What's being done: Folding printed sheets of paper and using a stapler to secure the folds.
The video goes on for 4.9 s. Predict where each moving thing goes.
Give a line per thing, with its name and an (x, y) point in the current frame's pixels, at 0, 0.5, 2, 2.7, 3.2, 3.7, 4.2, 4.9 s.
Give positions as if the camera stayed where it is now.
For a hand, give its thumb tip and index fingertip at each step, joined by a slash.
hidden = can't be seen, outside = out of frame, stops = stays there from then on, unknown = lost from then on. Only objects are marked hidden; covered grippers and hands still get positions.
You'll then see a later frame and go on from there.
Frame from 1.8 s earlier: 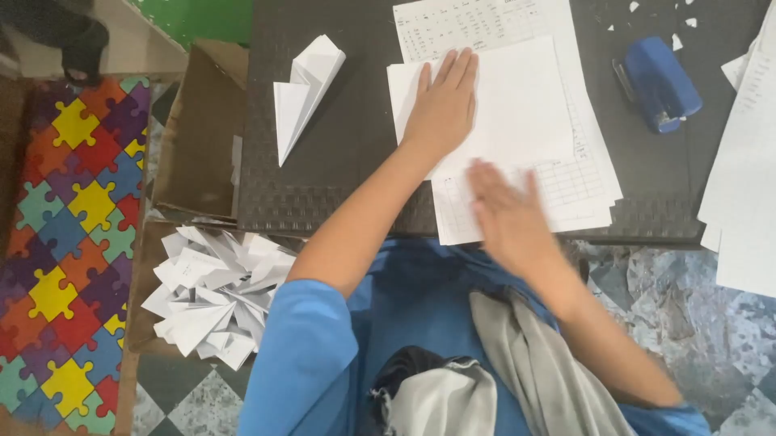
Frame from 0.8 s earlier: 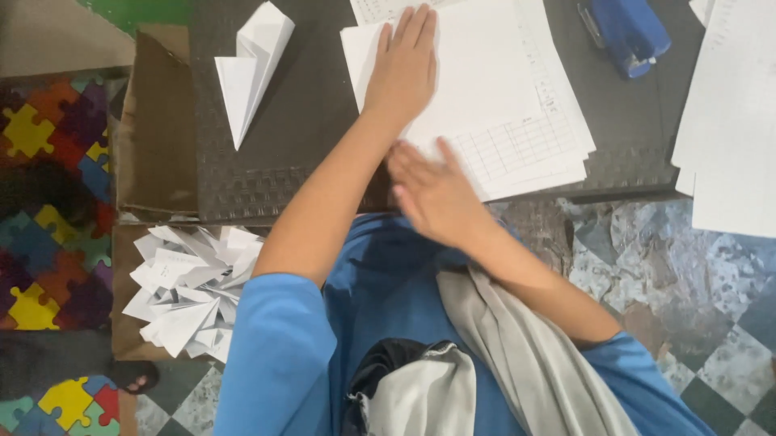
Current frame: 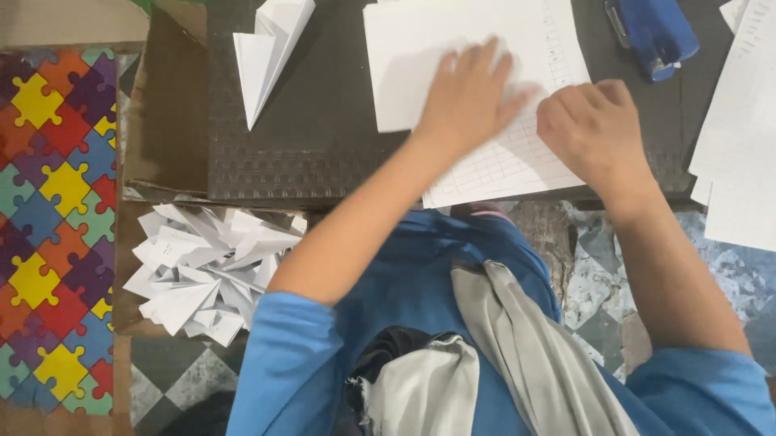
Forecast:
white folded paper sheet: (455, 55) (475, 95) (505, 60) stops
left hand: (532, 90)/(509, 57) (399, 142)/(429, 116) (438, 60)/(433, 43) (441, 59)/(434, 26) (419, 72)/(441, 20) (423, 77)/(441, 14) (424, 81)/(439, 10) (437, 58)/(441, 8)
right hand: (567, 98)/(559, 125) (513, 219)/(560, 141) (559, 58)/(558, 32) (565, 49)/(557, 27) (566, 51)/(559, 24) (566, 56)/(558, 24) (573, 47)/(558, 25) (561, 47)/(563, 19)

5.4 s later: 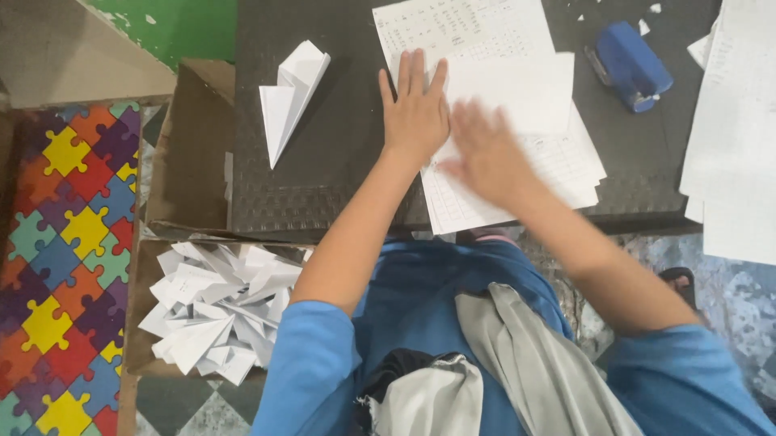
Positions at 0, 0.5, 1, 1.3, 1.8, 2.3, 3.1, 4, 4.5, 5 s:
white folded paper sheet: (500, 94) (499, 103) (580, 95) (557, 180) (538, 239) (492, 192) (507, 186) (511, 139) (492, 144) (500, 146)
left hand: (442, 97)/(442, 61) (425, 97)/(443, 70) (508, 105)/(489, 126) (578, 158)/(542, 119) (562, 191)/(527, 201) (471, 133)/(443, 167) (474, 107)/(465, 118) (476, 144)/(467, 109) (482, 145)/(463, 92) (474, 146)/(465, 94)
right hand: (440, 165)/(451, 113) (468, 133)/(463, 128) outside (618, 74)/(607, 70) (581, 136)/(585, 133) (548, 142)/(550, 145) (643, 103)/(538, 105) (536, 93)/(540, 84) (486, 126)/(486, 123) (478, 152)/(477, 148)

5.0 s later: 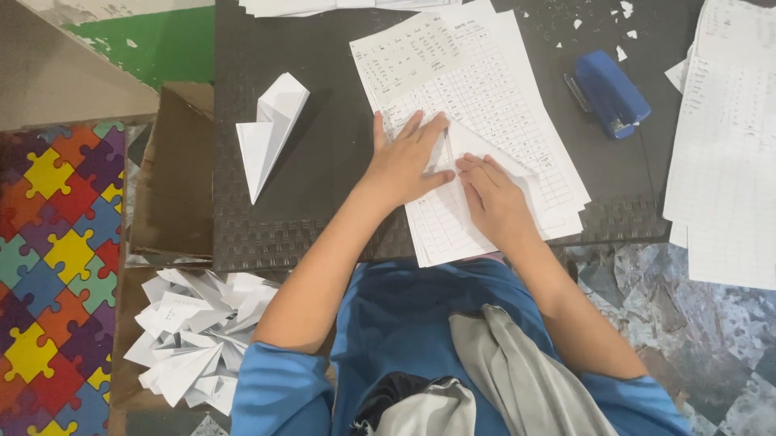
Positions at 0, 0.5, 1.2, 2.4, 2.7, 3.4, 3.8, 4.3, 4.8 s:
left hand: (456, 177)/(446, 124) (455, 177)/(448, 125) (444, 155)/(448, 126) (441, 120)/(411, 68) (437, 121)/(412, 67) (444, 146)/(455, 122) (452, 153)/(451, 128) (449, 162)/(452, 129) (450, 162)/(452, 132)

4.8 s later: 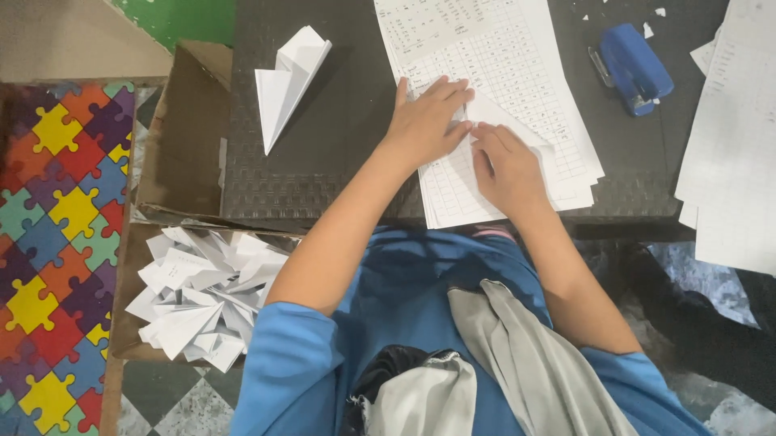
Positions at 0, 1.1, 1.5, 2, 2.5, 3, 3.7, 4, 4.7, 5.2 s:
left hand: (467, 124)/(471, 95) (469, 127)/(469, 91) (480, 133)/(473, 91) (480, 141)/(471, 96) (482, 141)/(471, 105) (471, 140)/(466, 115) (463, 93)/(460, 108) (465, 86)/(464, 85) (460, 87)/(463, 79) (459, 80)/(463, 69)
right hand: (479, 150)/(476, 144) (541, 154)/(530, 134) (568, 140)/(555, 150) (527, 143)/(537, 141) (519, 132)/(533, 122) (480, 175)/(474, 143) (493, 173)/(476, 150) (495, 171)/(477, 151) (497, 166)/(480, 150) (502, 176)/(480, 151)

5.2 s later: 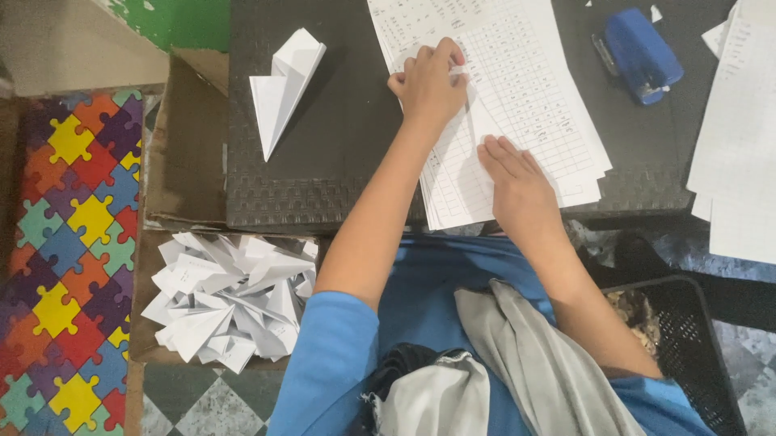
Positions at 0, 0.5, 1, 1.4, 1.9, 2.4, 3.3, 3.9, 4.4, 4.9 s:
left hand: (458, 78)/(461, 67) (479, 133)/(481, 96) (495, 115)/(476, 81) (447, 100)/(457, 78) (462, 83)/(432, 79) (464, 81)/(437, 81) (468, 83)/(438, 55) (454, 72)/(456, 62) (461, 86)/(466, 85) (462, 87)/(473, 89)
right hand: (505, 175)/(482, 150) (506, 187)/(483, 156) (507, 185)/(481, 155) (507, 191)/(484, 158) (492, 187)/(484, 155) (499, 187)/(482, 157) (500, 184)/(485, 158) (493, 180)/(479, 163) (500, 184)/(483, 163) (498, 188)/(480, 168)

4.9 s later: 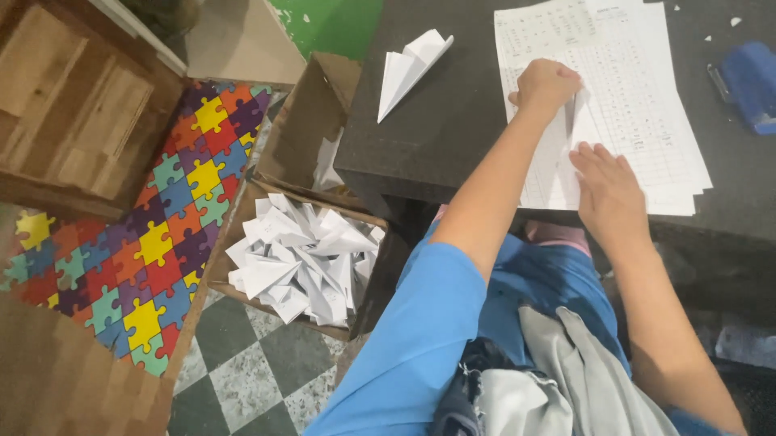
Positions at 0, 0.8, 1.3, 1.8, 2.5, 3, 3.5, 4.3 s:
white folded paper sheet: (587, 139) (598, 121) (547, 158) (524, 140) (529, 145) (537, 150) (559, 152) (561, 159)
left hand: (570, 86)/(580, 89) (652, 21)/outside (574, 56)/(567, 83) (517, 28)/(524, 60) (511, 36)/(533, 52) (523, 43)/(531, 55) (542, 46)/(551, 54) (538, 44)/(540, 54)
right hand: (588, 178)/(573, 157) (614, 99)/(611, 119) (558, 139)/(552, 159) (533, 137)/(541, 177) (548, 139)/(553, 184) (565, 134)/(562, 182) (574, 140)/(565, 190) (567, 148)/(558, 186)

